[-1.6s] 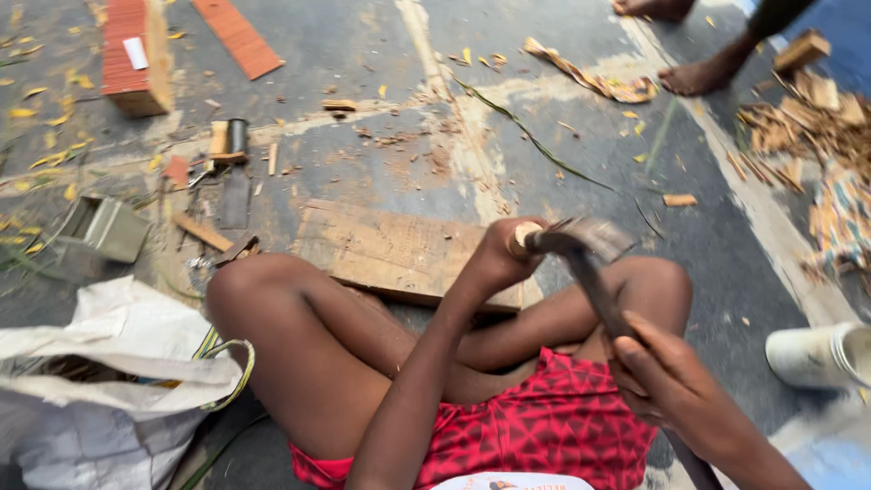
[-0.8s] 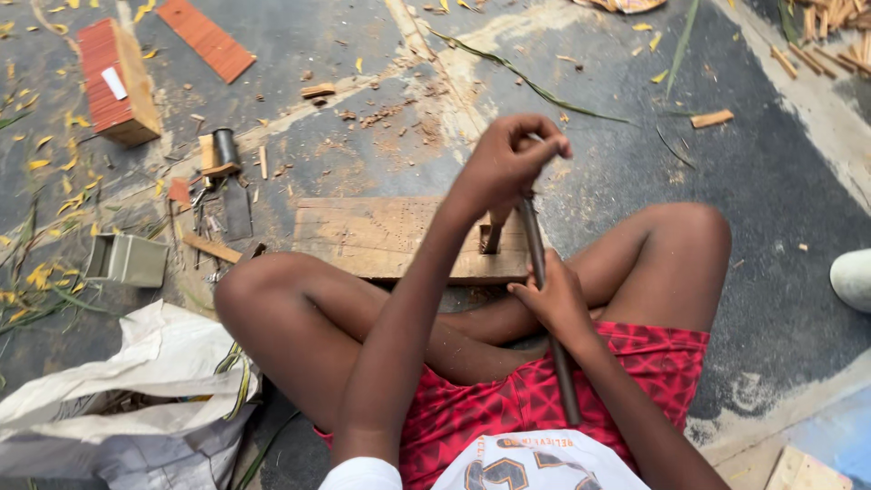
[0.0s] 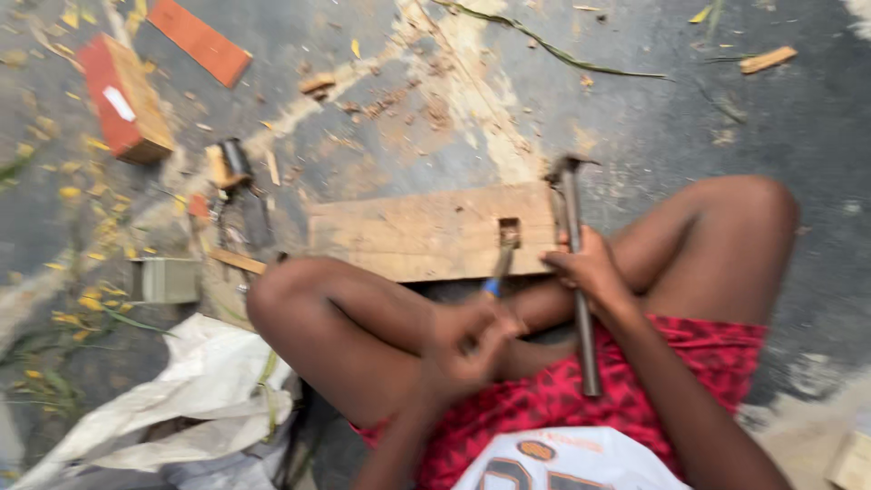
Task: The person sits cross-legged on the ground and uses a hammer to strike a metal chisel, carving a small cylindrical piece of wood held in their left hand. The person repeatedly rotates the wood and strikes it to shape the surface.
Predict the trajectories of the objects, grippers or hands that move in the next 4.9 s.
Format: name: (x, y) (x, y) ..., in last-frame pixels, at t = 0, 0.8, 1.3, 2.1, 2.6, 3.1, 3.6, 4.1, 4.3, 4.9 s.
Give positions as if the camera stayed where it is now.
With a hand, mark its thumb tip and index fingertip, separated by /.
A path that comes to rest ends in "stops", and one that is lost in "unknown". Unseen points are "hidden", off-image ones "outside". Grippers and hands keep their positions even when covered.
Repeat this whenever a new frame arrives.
claw hammer with metal handle: (576, 245) (562, 253) (582, 260) (632, 302) (616, 293) (630, 314) (631, 319) (649, 247) (601, 236) (575, 223)
chisel with wooden handle: (493, 286) (478, 205) (468, 198) (473, 176) (481, 157) (496, 143) (501, 129) (469, 131) (441, 151) (454, 155)
wooden block with square hole: (430, 234) (430, 234) (430, 234) (430, 234) (422, 222) (430, 223) (436, 206) (411, 203) stops
left hand: (512, 317)/(514, 318) (480, 138)/(478, 124) (502, 163)/(488, 122) (501, 137)/(483, 150) (511, 116)/(496, 126) (528, 100)/(513, 106) (543, 105)/(522, 106) (501, 97)/(485, 110) (453, 123)/(440, 138) (487, 148)/(476, 147)
right hand: (540, 251)/(562, 240) (531, 256)/(547, 249) (550, 268)/(569, 253) (609, 328)/(608, 318) (599, 330)/(592, 316) (610, 355)/(601, 338) (616, 360)/(606, 339) (647, 301)/(616, 290) (589, 271)/(587, 274) (575, 243)/(562, 253)

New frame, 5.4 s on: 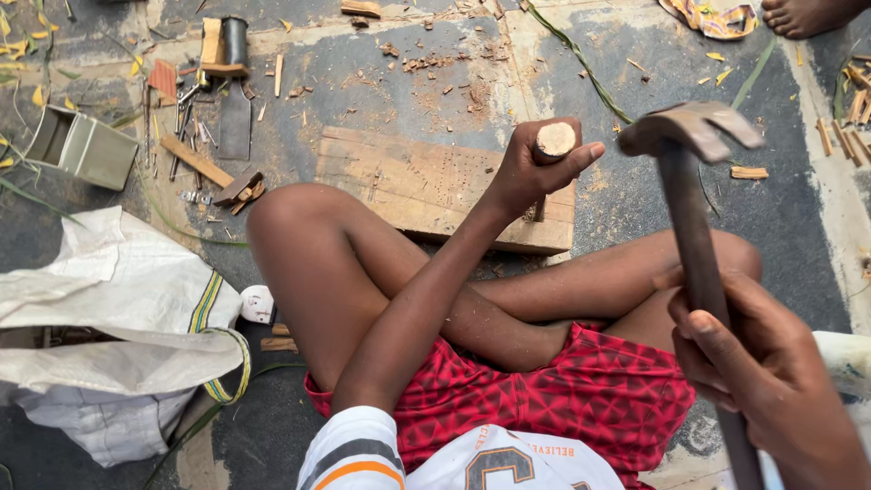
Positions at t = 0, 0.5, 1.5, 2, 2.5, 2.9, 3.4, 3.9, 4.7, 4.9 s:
claw hammer with metal handle: (700, 259) (672, 165) (768, 292) (824, 367) (857, 459) (826, 233) (718, 237) (734, 238) (714, 199) (730, 237)
chisel with wooden handle: (548, 161) (543, 154) (613, 159) (632, 167) (581, 139) (571, 147) (589, 154) (591, 154) (580, 155) (587, 153)
left hand: (596, 151)/(563, 169) (587, 149)/(572, 158) (649, 174)/(625, 175) (662, 211)/(641, 184) (631, 158)/(610, 150) (625, 155)/(585, 157) (638, 164)/(631, 156) (635, 164)/(631, 152) (626, 165)/(615, 162) (628, 160)/(605, 163)
right hand: (692, 318)/(668, 294) (719, 238)/(718, 232) (777, 233)/(779, 251) (791, 277)/(793, 302) (828, 297)/(822, 328) (791, 287)/(781, 312) (718, 288)/(710, 294) (732, 295)/(727, 300) (735, 281)/(739, 285) (764, 269)/(767, 274)

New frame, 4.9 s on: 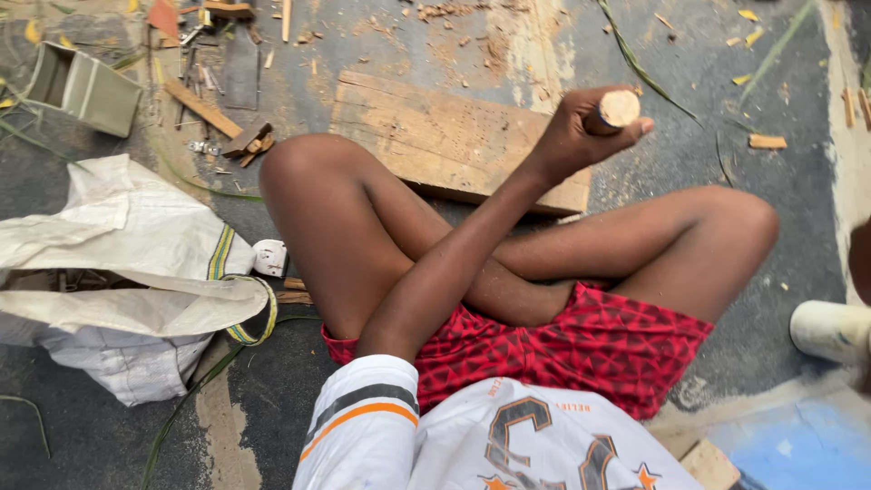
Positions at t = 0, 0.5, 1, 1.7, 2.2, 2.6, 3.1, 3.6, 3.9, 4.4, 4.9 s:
claw hammer with metal handle: (746, 209) (787, 334) (754, 354) outside (742, 299) (659, 297) (654, 290) (643, 289) (631, 286) (622, 283) (624, 282)
chisel with wooden handle: (606, 118) (649, 125) (640, 121) (621, 137) (524, 119) (560, 126) (615, 103) (607, 124) (566, 66) (559, 71) (605, 75)
left hand: (647, 127)/(623, 130) (686, 148)/(663, 140) (676, 155)/(662, 136) (657, 169)/(632, 148) (537, 72)/(517, 92) (593, 90)/(563, 109) (641, 109)/(639, 78) (630, 135)/(633, 103) (600, 22)/(591, 10) (593, 26)/(584, 17) (639, 68)/(649, 45)
right hand: (776, 242)/(777, 247) (762, 270)/(770, 280) (753, 279)/(765, 294) (767, 312)/(785, 334) (707, 322)/(707, 327) (639, 311)/(639, 316) (634, 303)/(633, 312) (621, 302)/(622, 309) (613, 299)/(610, 303) (605, 296)/(604, 303) (607, 294)/(606, 297)

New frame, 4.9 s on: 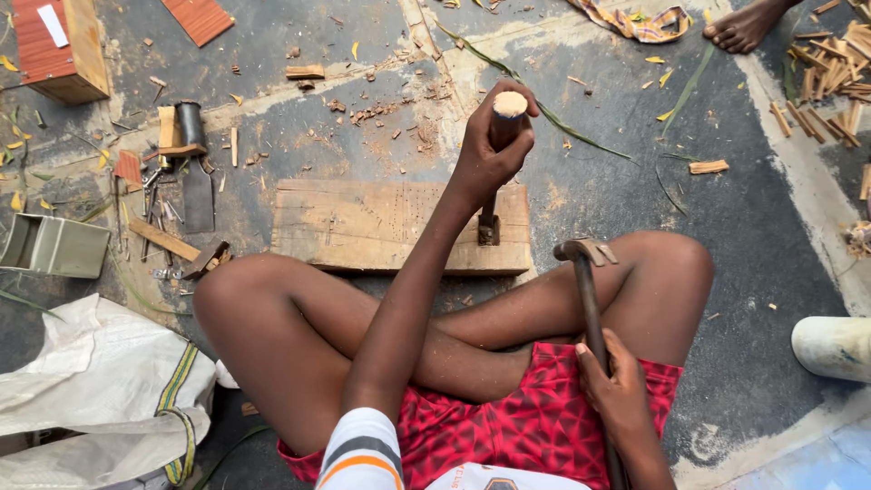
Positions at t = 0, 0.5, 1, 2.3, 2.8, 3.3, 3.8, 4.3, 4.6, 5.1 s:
claw hammer with metal handle: (593, 333) (594, 334) (593, 331) (586, 66) (583, 23) (637, 20) (775, 104) (632, 177) (560, 312) (543, 322)
chisel with wooden handle: (499, 150) (480, 159) (505, 149) (497, 137) (511, 139) (509, 143) (507, 141) (503, 146) (499, 147) (497, 194)
left hand: (530, 136)/(529, 117) (493, 116)/(487, 111) (544, 118)/(533, 122) (537, 93)/(520, 97) (544, 114)/(529, 119) (542, 118)/(526, 124) (537, 120)/(524, 124) (547, 112)/(530, 108) (529, 68)/(517, 53) (531, 130)/(514, 175)
right hand: (578, 349)/(580, 352) (579, 348)/(579, 353) (577, 349)/(579, 353) (608, 92)/(625, 82) (625, 56)/(639, 48) (685, 74)/(701, 62) (660, 62)/(668, 58) (620, 200)/(629, 206) (545, 329)/(546, 329) (530, 311)/(531, 315)

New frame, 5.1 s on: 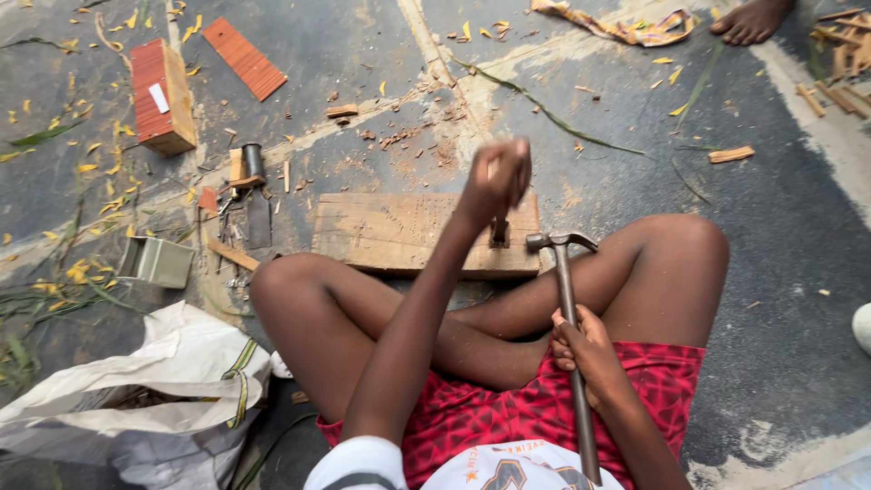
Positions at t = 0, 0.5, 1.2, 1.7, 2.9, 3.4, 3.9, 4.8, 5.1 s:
claw hammer with metal handle: (570, 327) (568, 325) (566, 325) (672, 246) (596, 261) (555, 326) (555, 324) (527, 332) (564, 329)
chisel with wooden handle: (499, 204) (479, 257) (493, 231) (502, 214) (517, 192) (509, 182) (510, 165) (499, 171) (504, 181)
left hand: (522, 144)/(513, 185) (466, 247)/(468, 276) (524, 207)/(505, 225) (545, 198)/(514, 206) (556, 184)/(524, 187) (551, 155)/(543, 156) (537, 126)/(539, 114) (524, 136)/(525, 122) (530, 140)/(532, 128)
right hand: (555, 316)/(558, 321) (552, 324)/(553, 322) (552, 322)/(551, 321) (635, 286)/(643, 276) (599, 298)/(583, 318) (540, 326)/(548, 335) (533, 328)/(543, 335) (514, 338)/(517, 343) (545, 349)/(548, 352)

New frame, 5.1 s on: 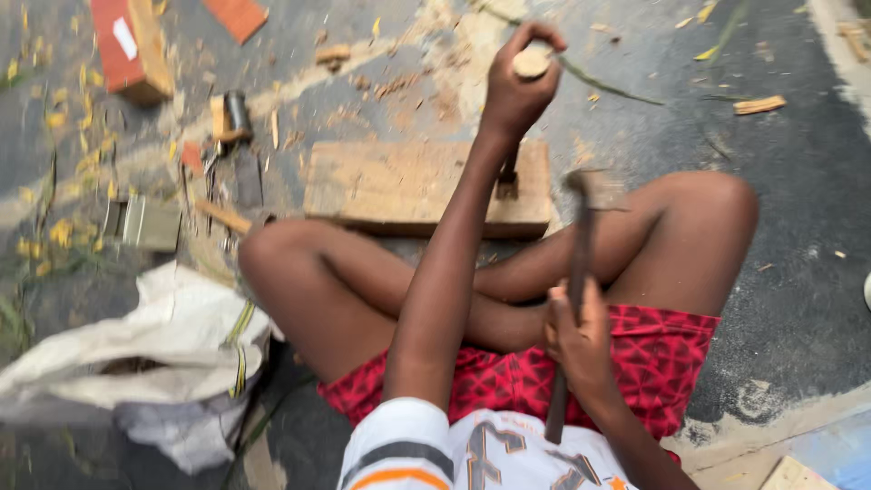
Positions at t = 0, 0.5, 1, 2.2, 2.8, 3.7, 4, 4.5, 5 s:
claw hammer with metal handle: (577, 272) (513, 292) (663, 262) (594, 279) (593, 281) (609, 281) (606, 280) (681, 222) (681, 202)
chisel with wooden handle: (520, 109) (517, 101) (528, 95) (498, 99) (507, 107) (515, 109) (524, 111) (544, 122) (521, 116)
wooden block with square hole: (426, 186) (425, 186) (429, 182) (440, 170) stops
left hand: (552, 60)/(556, 44) (551, 48)/(551, 36) (574, 59)/(581, 45) (527, 49)/(528, 41) (537, 60)/(532, 55) (542, 79)/(548, 63) (556, 85)/(566, 68) (593, 122)/(608, 108) (555, 80)/(539, 108)
right hand: (556, 293)/(558, 296) (525, 347)/(526, 349) (656, 356)/(624, 367) (599, 319)/(586, 338) (589, 320)/(597, 340) (602, 326)/(610, 342) (599, 324)/(607, 341) (638, 317)/(642, 330) (661, 277)/(656, 275)

